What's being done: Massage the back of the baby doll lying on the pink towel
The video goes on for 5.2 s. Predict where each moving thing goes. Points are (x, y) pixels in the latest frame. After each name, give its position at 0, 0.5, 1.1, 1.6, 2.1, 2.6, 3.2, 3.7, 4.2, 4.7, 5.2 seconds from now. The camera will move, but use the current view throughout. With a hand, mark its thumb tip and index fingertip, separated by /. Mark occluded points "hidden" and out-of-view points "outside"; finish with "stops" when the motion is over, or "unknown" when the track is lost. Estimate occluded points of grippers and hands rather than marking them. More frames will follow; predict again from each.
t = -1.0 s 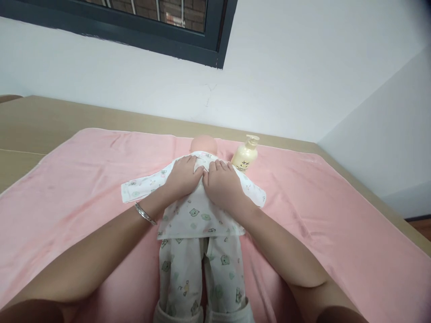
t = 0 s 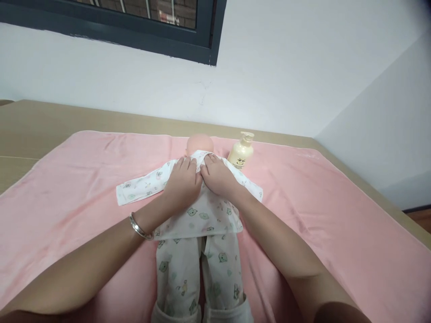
left hand: (197, 171)/(196, 163) (196, 171)/(196, 162) (192, 166)/(194, 158) (188, 166)/(190, 156) (188, 166)/(191, 156) (188, 167)/(192, 158) (194, 158)/(196, 154) (218, 108)/(231, 116) (217, 116)/(228, 122) (182, 119)/(193, 112) (161, 112)/(185, 103)
right hand: (203, 165)/(203, 160) (204, 165)/(201, 162) (199, 168)/(196, 157) (195, 169)/(190, 162) (195, 170)/(192, 157) (195, 170)/(191, 157) (256, 129)/(254, 113) (246, 129)/(250, 112) (232, 135)/(235, 127) (230, 140)/(237, 128) (238, 140)/(240, 129)

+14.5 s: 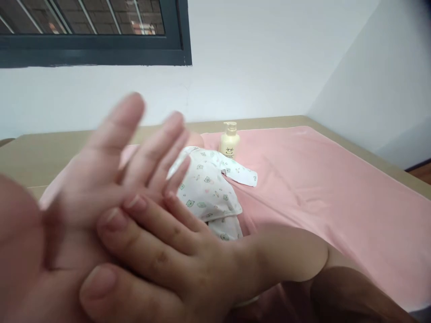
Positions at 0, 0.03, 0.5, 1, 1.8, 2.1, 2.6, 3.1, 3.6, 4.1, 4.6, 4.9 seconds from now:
baby doll in white patterned pajamas: (201, 197) (201, 197) (201, 197) (201, 201) (205, 207) stops

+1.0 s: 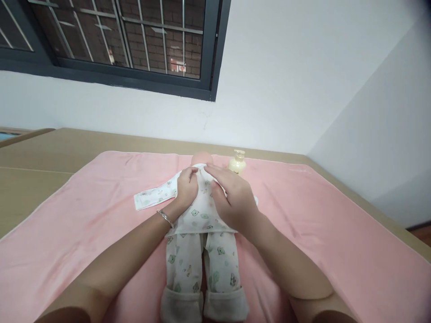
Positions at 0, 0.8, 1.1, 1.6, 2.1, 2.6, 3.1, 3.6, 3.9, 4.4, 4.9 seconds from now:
baby doll in white patterned pajamas: (202, 215) (205, 223) stops
left hand: (194, 175)/(200, 172) (191, 177)/(197, 172) (189, 179)/(195, 171) (192, 178)/(196, 170) (196, 178)/(201, 172) (196, 175)/(200, 169) (194, 174)/(195, 170) (198, 175)/(197, 170) (201, 185)/(202, 178) (199, 177)/(196, 171) (196, 177)/(197, 174)
right hand: (218, 182)/(200, 170) (201, 186)/(201, 174) (204, 176)/(207, 168) (200, 180)/(199, 171) (202, 183)/(196, 178) (197, 192)/(193, 178) (199, 188)/(203, 176) (202, 184)/(207, 173) (206, 178)/(210, 168) (204, 177)/(210, 169) (202, 186)/(205, 174)

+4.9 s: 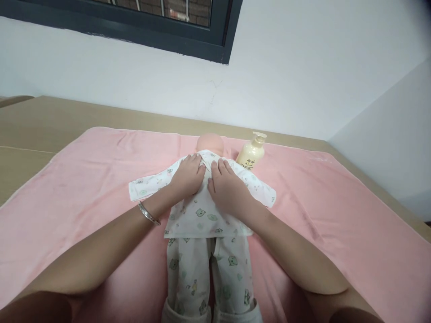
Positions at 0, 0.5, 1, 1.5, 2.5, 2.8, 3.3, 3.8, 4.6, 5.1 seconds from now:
left hand: (202, 166)/(203, 161) (204, 168)/(204, 162) (207, 173)/(205, 161) (205, 167)/(202, 157) (206, 170)/(203, 158) (210, 176)/(208, 162) (203, 164)/(202, 156) (207, 175)/(206, 160) (207, 173)/(207, 159) (203, 168)/(205, 157)
right hand: (210, 178)/(213, 162) (212, 174)/(214, 161) (213, 171)/(217, 158) (213, 166)/(216, 155) (213, 170)/(217, 158) (215, 166)/(217, 156) (207, 177)/(206, 162) (213, 170)/(215, 157) (214, 168)/(213, 160) (211, 168)/(213, 156)

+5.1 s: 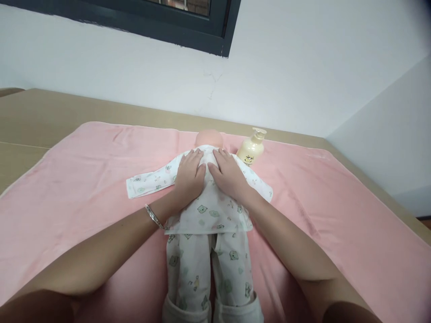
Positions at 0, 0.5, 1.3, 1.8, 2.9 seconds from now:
left hand: (202, 164)/(204, 154) (198, 165)/(201, 156) (199, 164)/(201, 154) (239, 125)/(236, 120) (211, 116)/(221, 111)
right hand: (210, 164)/(212, 152) (209, 165)/(207, 152) (208, 163)/(206, 151) (262, 133)/(263, 110) (239, 132)/(249, 130)

